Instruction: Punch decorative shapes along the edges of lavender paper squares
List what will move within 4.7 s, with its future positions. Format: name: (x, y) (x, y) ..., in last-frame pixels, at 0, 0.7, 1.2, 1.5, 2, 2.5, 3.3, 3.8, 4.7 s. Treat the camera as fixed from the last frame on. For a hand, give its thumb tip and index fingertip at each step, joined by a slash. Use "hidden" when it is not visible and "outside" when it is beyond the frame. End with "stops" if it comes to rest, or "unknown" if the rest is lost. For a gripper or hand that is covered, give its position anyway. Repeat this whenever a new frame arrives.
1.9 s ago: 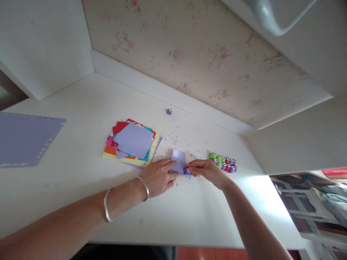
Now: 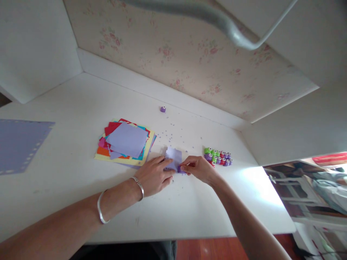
purple craft punch: (181, 169) (182, 170) (193, 172) (230, 168) (220, 167) (216, 166) hidden hidden (217, 167)
purple craft punch: (163, 109) (163, 109) (163, 109) (163, 109) (163, 109) (163, 109) (163, 109) (172, 118) (190, 161)
left hand: (173, 177)/(176, 174) (172, 178)/(176, 173) (171, 177)/(176, 172) (172, 177)/(176, 173) (172, 176)/(176, 171) (172, 177)/(175, 172) (168, 167)/(174, 167) (166, 165)/(172, 165) (168, 167)/(177, 167)
right hand: (181, 168)/(181, 169) (183, 176)/(180, 168) (195, 176)/(192, 169) (227, 171)/(232, 164) (219, 169)/(220, 164) (220, 167)/(220, 163) (166, 115)/(163, 106) (173, 118)/(170, 115) (191, 165)/(189, 158)

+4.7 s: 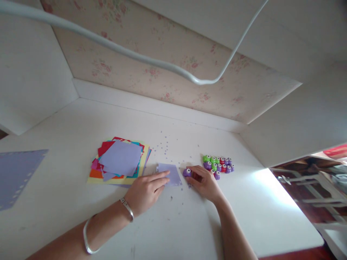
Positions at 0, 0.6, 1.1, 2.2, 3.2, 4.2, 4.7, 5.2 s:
purple craft punch: (187, 173) (186, 174) (186, 175) (180, 177) (178, 176) stops
left hand: (163, 183)/(173, 181) (163, 182)/(172, 180) (165, 182)/(173, 180) (169, 187)/(174, 181) (171, 194)/(175, 184) stops
right hand: (188, 177)/(186, 169) (187, 179)/(184, 170) (187, 180)/(183, 171) (183, 181)/(179, 173) (183, 178)/(179, 173) (180, 174)/(176, 178) (179, 175)/(177, 178) (178, 176)/(183, 177)

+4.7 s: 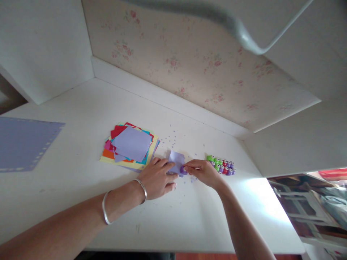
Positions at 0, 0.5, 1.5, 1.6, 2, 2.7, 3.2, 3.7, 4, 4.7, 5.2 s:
purple craft punch: (184, 170) (183, 171) (186, 171) (187, 172) (193, 174) (229, 178) stops
left hand: (176, 185)/(178, 178) (176, 185)/(178, 177) (176, 185)/(179, 178) (177, 185)/(179, 178) (176, 185)/(179, 178) (176, 184)/(179, 176) (176, 183)/(180, 176) (177, 184)/(181, 176) (173, 182)/(181, 180) (166, 185)/(168, 193) (173, 185)/(175, 181)
right hand: (186, 168)/(183, 171) (184, 169)/(188, 171) (188, 169)/(187, 171) (189, 169)/(188, 172) (195, 172)/(192, 171) (228, 180)/(228, 176) (225, 179)/(225, 174) (228, 181)/(228, 179) (225, 189)/(220, 185) (214, 189)/(209, 188) (213, 188)/(208, 189)

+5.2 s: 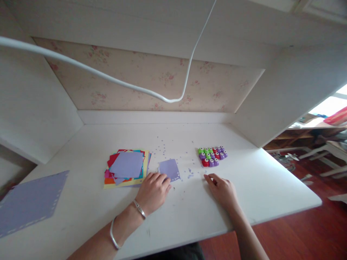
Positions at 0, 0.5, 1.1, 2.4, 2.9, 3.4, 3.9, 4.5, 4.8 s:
small lavender paper square: (169, 170) (171, 173) (166, 164) (131, 160) (132, 162) stops
purple craft punch: (211, 163) (211, 163) (211, 163) (210, 165) (193, 165) (165, 142) (161, 135) (157, 128) (157, 128)
purple craft punch: (216, 162) (216, 162) (216, 162) (214, 163) (196, 164) hidden hidden (160, 129) (161, 129)
red craft punch: (205, 163) (205, 163) (205, 163) (206, 165) (189, 166) (162, 143) (153, 128) stops
left hand: (169, 186)/(171, 182) (168, 191)/(176, 185) (160, 178)/(168, 174) (127, 177)/(133, 171) (127, 176)/(132, 171) (126, 176)/(132, 172) (127, 178)/(133, 174) stops
right hand: (207, 176)/(206, 179) (206, 177)/(206, 179) (208, 176)/(207, 179) (202, 164)/(214, 156) (186, 167)/(194, 156) (158, 144)/(166, 136) (149, 129)/(159, 126) (157, 132)/(161, 124) (157, 130)/(162, 124)

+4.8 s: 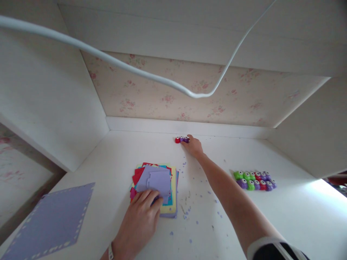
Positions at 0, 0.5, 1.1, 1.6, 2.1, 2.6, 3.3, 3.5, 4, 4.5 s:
purple and green punch pair: (247, 185) (247, 185) (247, 185) (246, 184) (246, 183) (229, 180) (192, 139) stops
green craft punch: (239, 176) (239, 176) (239, 176) (239, 176) (239, 176) (239, 176) (239, 176) (239, 176) (239, 176) (227, 165)
right hand: (183, 142)/(187, 136) (188, 141)/(188, 138) (180, 144)/(177, 144) (221, 167)/(217, 167) (242, 184)/(251, 181) (226, 181)/(231, 173) (189, 140)/(195, 137) (188, 138)/(193, 136) (190, 139)/(192, 135) unknown

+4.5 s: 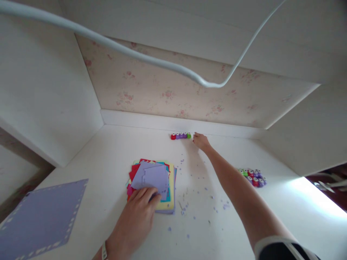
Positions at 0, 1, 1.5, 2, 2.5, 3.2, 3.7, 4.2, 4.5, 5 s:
green craft punch: (222, 161) (204, 144) (193, 134) hidden hidden (193, 137) stops
bunch of green and red punches: (245, 173) (245, 173) (245, 173) (245, 173) (245, 173) (245, 173) (244, 173) (236, 170) (230, 168) (204, 158)
left hand: (150, 204)/(162, 198) (153, 202)/(162, 199) (153, 202)/(162, 199) (154, 201)/(162, 199) (154, 201)/(162, 198) (157, 201)/(163, 199) (158, 200)/(163, 198) (157, 201)/(163, 199) stops

